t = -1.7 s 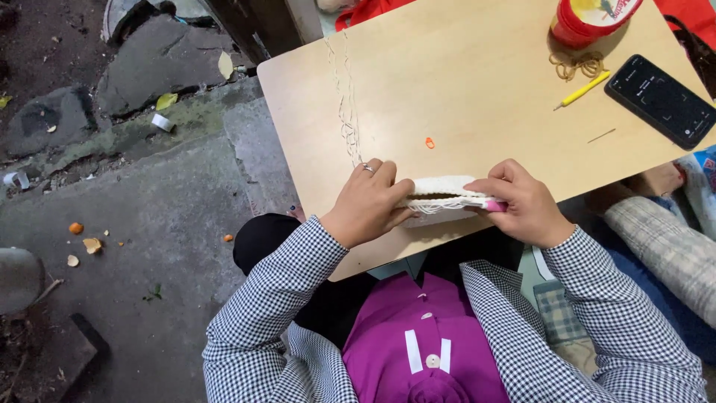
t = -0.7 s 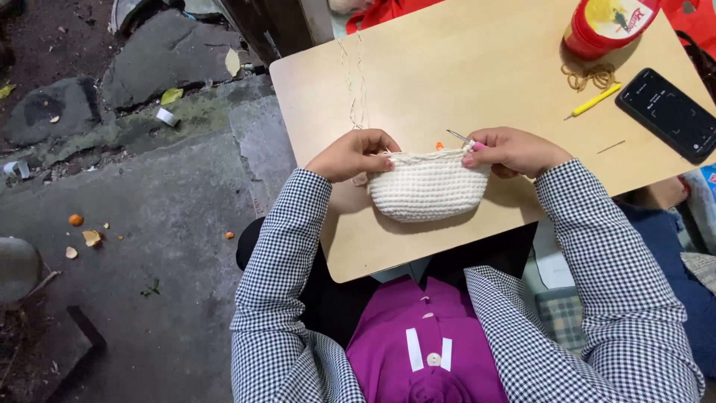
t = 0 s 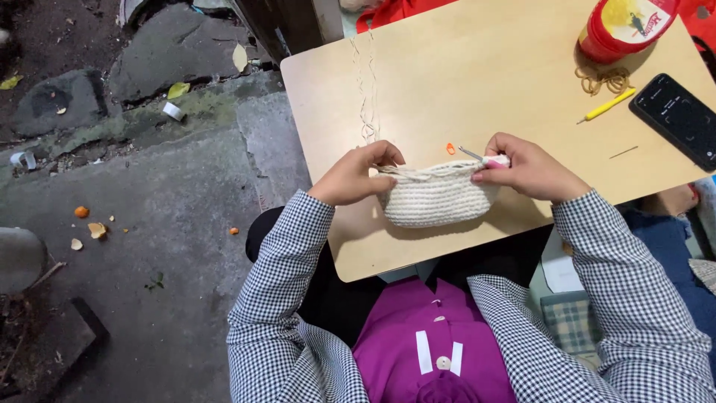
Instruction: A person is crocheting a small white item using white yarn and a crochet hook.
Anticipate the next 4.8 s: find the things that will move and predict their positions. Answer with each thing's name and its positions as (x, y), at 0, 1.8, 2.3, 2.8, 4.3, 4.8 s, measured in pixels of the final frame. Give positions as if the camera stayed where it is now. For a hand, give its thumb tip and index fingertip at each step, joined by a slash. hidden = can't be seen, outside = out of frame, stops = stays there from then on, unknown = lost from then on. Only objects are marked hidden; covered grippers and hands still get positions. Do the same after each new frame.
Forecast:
white crocheted pouch: (437, 195) hidden hidden (623, 254) (447, 215) (444, 215)
pink-handled crochet hook: (487, 161) hidden hidden hidden (484, 205) (489, 208)
white yarn strand: (367, 106) (373, 187) (388, 210) (391, 162) (371, 119) (372, 120)
left hand: (390, 182)/(402, 163) (361, 179)/(365, 184) (362, 199)/(388, 211) (285, 141)/(293, 122) (426, 204)/(433, 205) (458, 216)/(462, 187)

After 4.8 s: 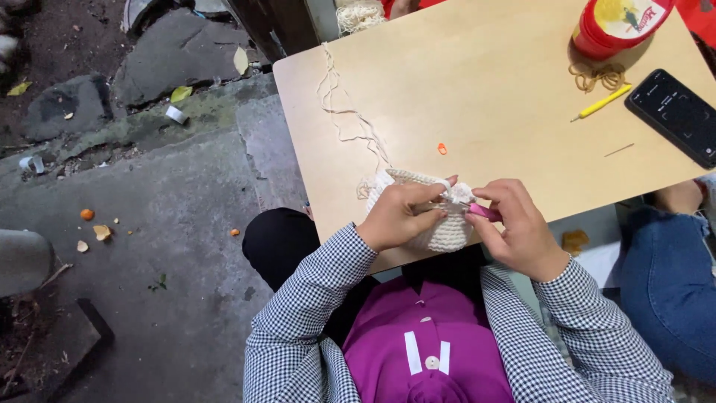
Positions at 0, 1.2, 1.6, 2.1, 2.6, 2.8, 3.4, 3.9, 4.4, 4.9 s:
white crocheted pouch: (434, 217) (438, 221) (439, 220) (430, 215) (434, 221) (441, 224) (436, 215) (439, 244) (430, 257) (413, 264)
pink-handled crochet hook: (479, 209) (485, 229) (470, 228) (460, 227) (477, 228) (482, 237) (469, 226) (473, 231) (482, 235) (478, 252)
left hand: (448, 217)/(452, 188) (442, 225)/(448, 207) (443, 225)/(450, 215) (449, 232)/(446, 216) (445, 228)/(444, 211) (442, 226)/(441, 216) (460, 228)/(458, 218) (449, 240)/(449, 223) (441, 250)/(452, 221) (425, 252)/(424, 233)
right hand: (470, 215)/(473, 190) (487, 232)/(462, 224) (476, 237)/(456, 227) (461, 229)/(462, 221) (487, 235)/(473, 230) (489, 243)/(482, 236) (471, 231)/(469, 219) (470, 237)/(469, 230) (493, 247)/(480, 236) (489, 260)/(480, 249)

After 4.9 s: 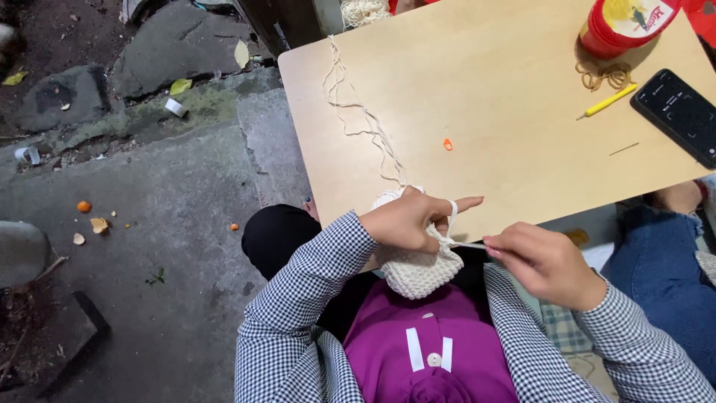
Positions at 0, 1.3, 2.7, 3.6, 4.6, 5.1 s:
white crocheted pouch: (418, 257) (442, 247) (440, 209) (435, 257) (438, 251) (442, 237)
pink-handled crochet hook: (483, 246) (485, 238) (469, 223) (479, 234) (467, 235) (489, 239)
left hand: (431, 246)/(430, 227) (448, 240)/(447, 232) (465, 232)/(457, 216) (438, 244)/(440, 232) (437, 236)/(432, 230) (442, 236)/(465, 208)
right hand: (494, 255)/(485, 243) (487, 249)/(465, 232) (473, 229)/(465, 218) (493, 245)/(482, 236) (483, 245)/(461, 231) (486, 241)/(456, 227)

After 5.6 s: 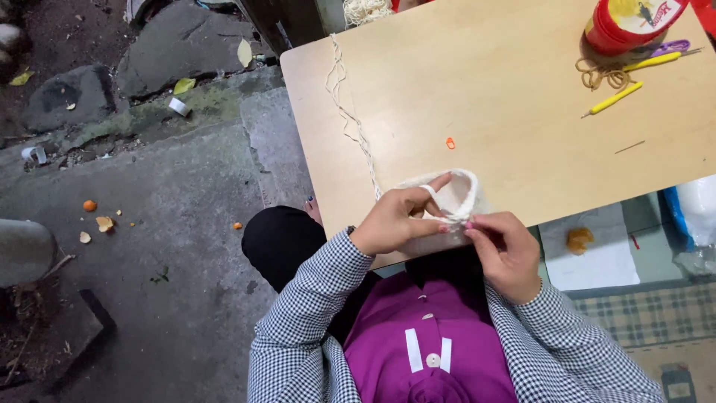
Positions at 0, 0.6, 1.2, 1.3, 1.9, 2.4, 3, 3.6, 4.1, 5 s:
white crocheted pouch: (442, 209) (450, 231) (459, 229) (461, 228) (446, 267) (432, 271) (457, 236) (435, 261) (432, 262) (446, 177)
pink-handled crochet hook: (470, 226) (495, 239) (484, 235) (482, 233) (470, 231) (483, 238) (488, 244) (485, 240) (493, 249) (470, 190)
white yarn strand: (354, 121) (354, 121) (358, 121) (365, 118) (365, 125) (366, 124) (367, 120) (369, 115) (369, 115) (378, 108)
left hand: (446, 228)/(444, 217) (442, 232)/(448, 226) (445, 234)/(475, 212) (451, 231)/(479, 213) (452, 243)/(467, 211) (438, 255)/(478, 201) (463, 252)/(467, 233) (436, 252)/(439, 232) (440, 251)/(442, 235) (445, 203)/(452, 192)
right hand: (467, 229)/(476, 218) (499, 248)/(484, 239) (485, 246)/(476, 220) (483, 234)/(468, 219) (481, 240)/(464, 226) (498, 251)/(484, 240) (489, 251)/(483, 243) (507, 249)/(491, 242) (500, 255)/(491, 240) (487, 196)/(469, 190)

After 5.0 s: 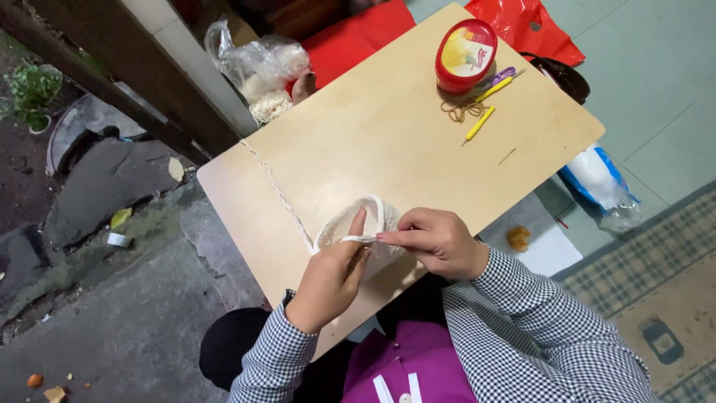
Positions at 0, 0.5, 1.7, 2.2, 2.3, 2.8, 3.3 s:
white crocheted pouch: (360, 233) (405, 210) (376, 265) (360, 230) (361, 230) (395, 241) (550, 177)
pink-handled crochet hook: (383, 237) (457, 200) (368, 245) (398, 244) (398, 247) (420, 235) (594, 182)
white yarn strand: (282, 197) (265, 214) (281, 196) (278, 189) (276, 190) (278, 193) (275, 239)
left hand: (368, 255)/(371, 243) (280, 233)/(303, 235) (377, 255)/(376, 243) (383, 247)/(382, 242) (381, 252)/(383, 249) (313, 240)/(318, 247) (269, 243)/(271, 245)
right hand: (399, 237)/(381, 238) (455, 207)/(446, 197) (391, 244)/(374, 242) (381, 265)/(371, 228) (383, 260)/(375, 239) (415, 237)/(409, 235) (586, 184)/(580, 176)

